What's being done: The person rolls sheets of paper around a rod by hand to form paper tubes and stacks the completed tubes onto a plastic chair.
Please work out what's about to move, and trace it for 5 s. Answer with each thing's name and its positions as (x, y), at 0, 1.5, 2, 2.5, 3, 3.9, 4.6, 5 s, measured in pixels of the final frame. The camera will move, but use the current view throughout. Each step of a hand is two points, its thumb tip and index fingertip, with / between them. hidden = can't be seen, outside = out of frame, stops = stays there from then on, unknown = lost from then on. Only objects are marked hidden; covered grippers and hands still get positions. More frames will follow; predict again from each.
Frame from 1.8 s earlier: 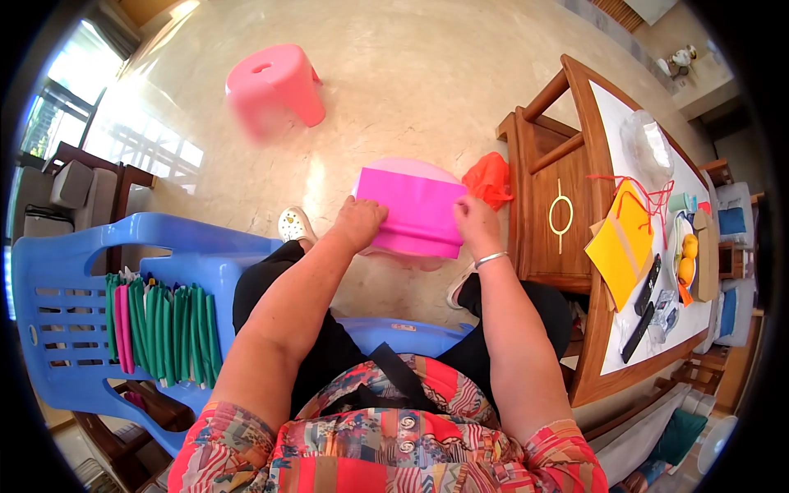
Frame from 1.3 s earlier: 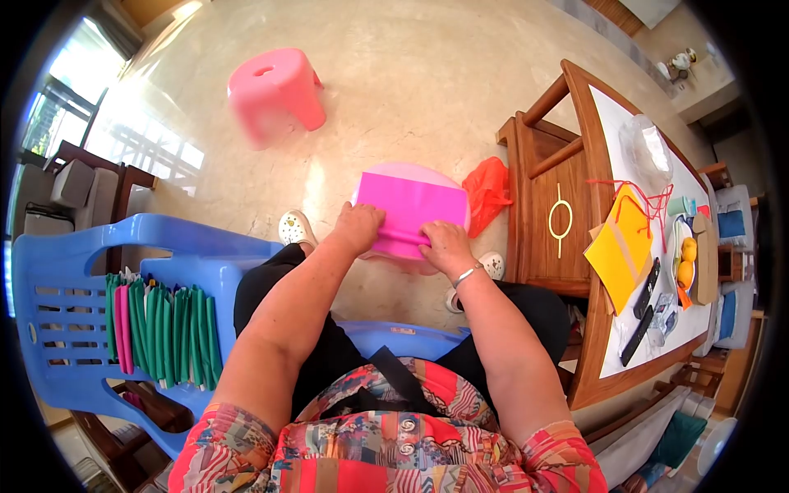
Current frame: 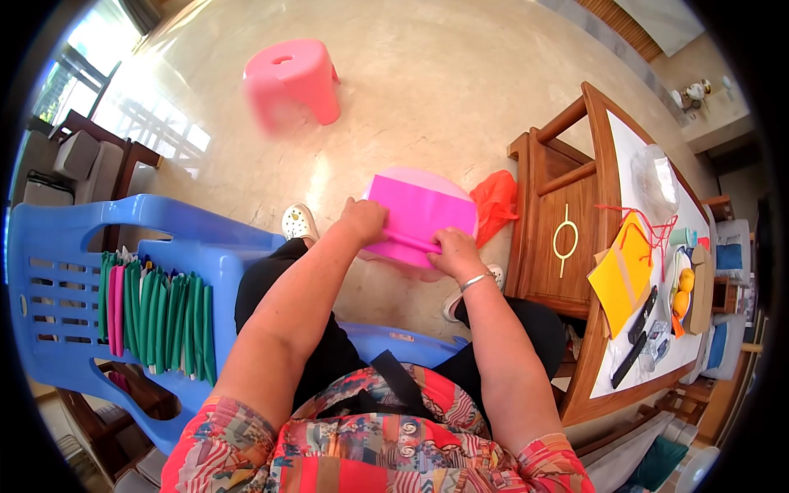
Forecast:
pink paper sheet: (418, 219) (432, 229) (437, 217) (444, 222) (436, 214) (442, 218) (449, 236) (467, 226)
white rod: hidden hidden (379, 179) hidden hidden (420, 179) (413, 183) (372, 172)
left hand: (382, 236)/(380, 225) (399, 205)/(394, 199) (402, 195)/(401, 187) (412, 184)/(396, 198) (410, 170)/(407, 183) (426, 190)/(424, 181) (398, 164)/(398, 174) (326, 147)/(328, 158)
right hand: (431, 254)/(435, 243) (456, 244)/(457, 236) (455, 239)/(453, 223) (450, 236)/(449, 233) (436, 230)/(437, 207) (436, 228)/(442, 205) (440, 245)/(430, 230) (470, 243)/(470, 227)

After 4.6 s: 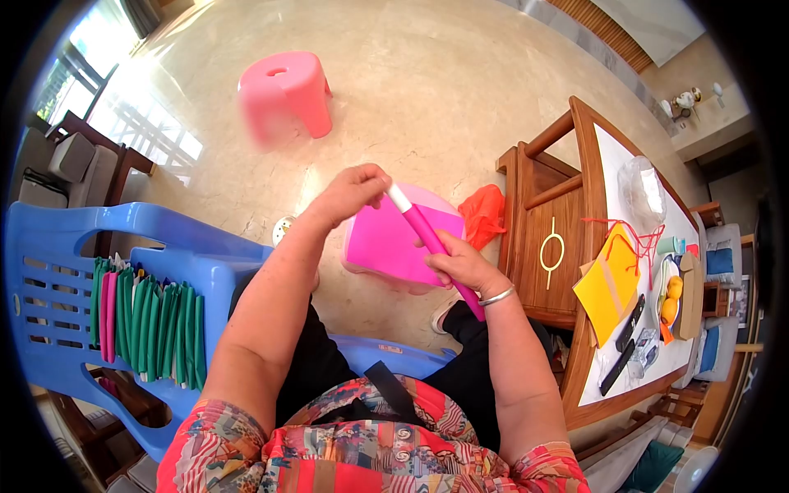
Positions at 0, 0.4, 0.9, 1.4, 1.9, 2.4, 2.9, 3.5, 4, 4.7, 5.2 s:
pink paper sheet: (436, 250) (455, 241) (460, 213) (444, 217) (434, 225) (430, 253) (432, 245) (455, 219) (444, 228) (429, 216) (455, 180)
white rod: (401, 200) (361, 188) (402, 232) (410, 231) stops
left hand: (387, 180)/(387, 190) (318, 161)/(319, 172) (363, 217)/(364, 223) (399, 188)/(395, 186) (415, 214)/(406, 212) (408, 228)/(407, 222) (408, 217)/(410, 211) (433, 218)/(450, 199) (435, 230)/(436, 213) (409, 198)/(405, 197) (380, 182)/(385, 191)
right hand: (427, 259)/(418, 245) (457, 257)/(457, 242) (454, 222)/(462, 209) (446, 233)/(451, 213) (439, 238)/(441, 219) (413, 262)/(415, 233) (411, 251)/(410, 247) (429, 228)/(429, 220) (424, 235)/(428, 222) (435, 236)/(435, 223) (455, 224)/(469, 179)

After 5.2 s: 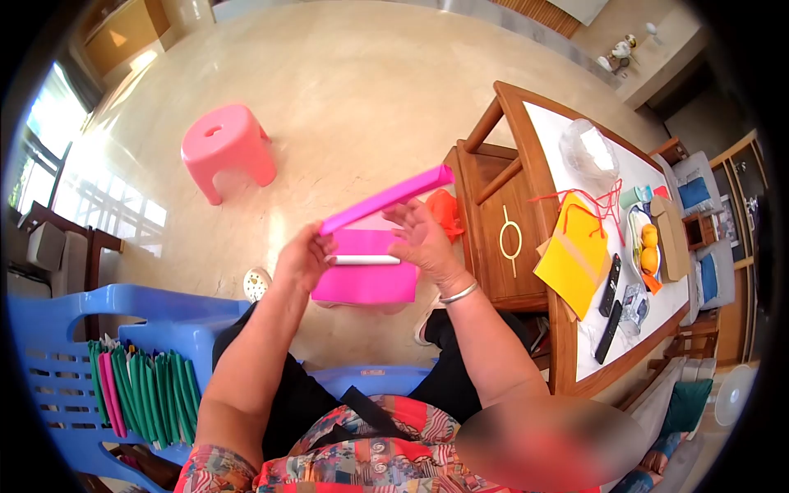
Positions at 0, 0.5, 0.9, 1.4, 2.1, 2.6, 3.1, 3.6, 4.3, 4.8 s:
pink paper sheet: (386, 200) (406, 249) (409, 241) (393, 250) (384, 255) (382, 257) (348, 197) (361, 203) stops
left hand: (316, 221)/(323, 228) (372, 269)/(375, 280) (361, 250)/(375, 237) (370, 263)/(385, 243) (366, 261)/(366, 252) (366, 259)/(363, 254) (275, 192)/(278, 198) (290, 199)/(291, 209) (295, 201)/(296, 195) (285, 202)/(288, 211)
right hand: (387, 245)/(395, 197) (365, 268)/(376, 248) (374, 252)/(383, 246) (367, 264)/(370, 240) (369, 268)/(373, 251) (370, 270)/(370, 250) (445, 201)/(446, 195) (422, 214)/(424, 207) (428, 210)/(430, 205) (429, 213)/(429, 205)

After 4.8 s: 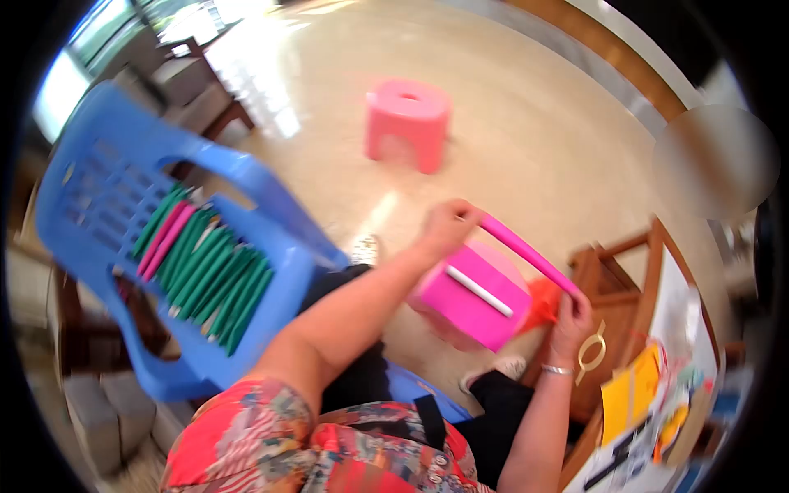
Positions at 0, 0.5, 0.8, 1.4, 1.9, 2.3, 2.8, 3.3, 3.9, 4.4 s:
pink paper sheet: (526, 253) (286, 220) (168, 259) (202, 263) stops
white rod: (480, 291) (480, 291) (480, 291) (480, 291) (485, 295) (480, 299) (492, 250) (491, 214) (500, 228) (503, 237)
left hand: (482, 214)/(474, 221) (234, 224)/(242, 227) (147, 286)/(153, 289) (169, 245)/(170, 244) (462, 290)/(470, 277) (464, 291)/(470, 284) (478, 266)/(480, 256) (475, 239)/(474, 228) (480, 249)/(476, 237) (482, 255)/(479, 243)
right hand: (566, 295)/(570, 290) (544, 296)/(545, 288) (536, 296)/(535, 290) (526, 300)/(529, 304) (501, 330)/(503, 331) (579, 406)/(576, 409) (597, 466)/(598, 469) (627, 455)/(627, 455) (474, 332)/(483, 316) (482, 324)/(485, 321)

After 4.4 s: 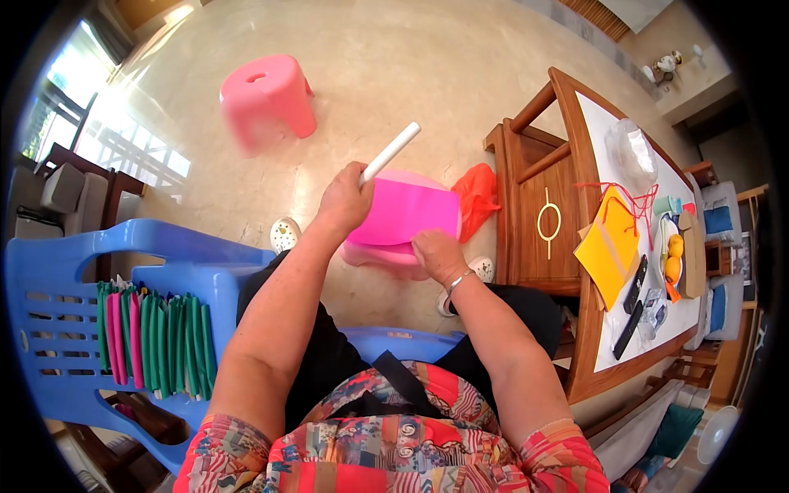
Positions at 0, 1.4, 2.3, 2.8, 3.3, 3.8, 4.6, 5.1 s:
left hand: (371, 181)/(364, 172) (334, 215)/(344, 206) (352, 219)/(353, 210) (340, 216)/(343, 212) (368, 235)/(370, 226) stops
right hand: (415, 247)/(416, 243) (416, 230)/(421, 227) (423, 229)/(432, 228) (417, 232)/(421, 228) (420, 228)/(421, 225) (408, 241)/(408, 235) stops

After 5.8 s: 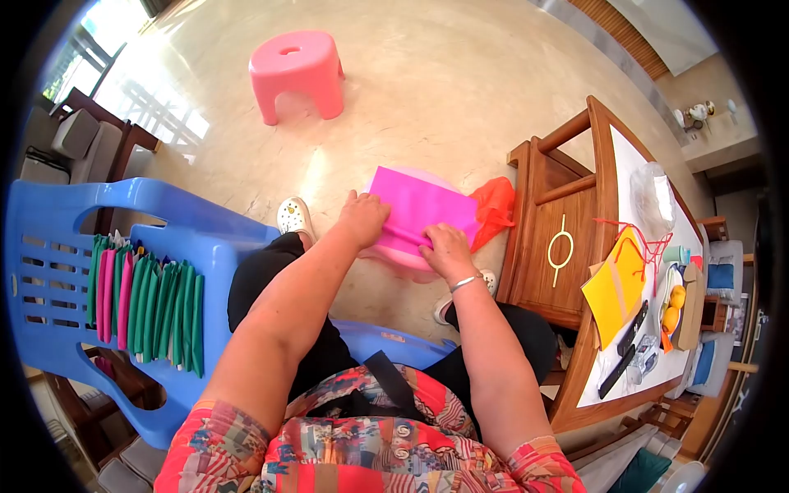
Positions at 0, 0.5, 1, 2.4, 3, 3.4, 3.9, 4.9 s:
pink paper sheet: (420, 212) (421, 213) (420, 212) (423, 217) (428, 221) (433, 221) (442, 226) (464, 207)
white rod: hidden hidden hidden hidden hidden hidden (397, 179) (410, 224)
left hand: (380, 226)/(381, 216) (380, 235)/(381, 224) (377, 225)/(380, 215) (404, 173)/(401, 183) (420, 189)/(400, 211) (421, 187)/(414, 201) (372, 140)/(368, 161) (374, 198)/(371, 202)
right hand: (422, 248)/(427, 238) (424, 256)/(429, 242) (429, 248)/(435, 240) (437, 248)/(443, 238) (431, 241)/(443, 227) (430, 243)/(435, 232) (446, 244)/(449, 232) (458, 220)/(468, 207)

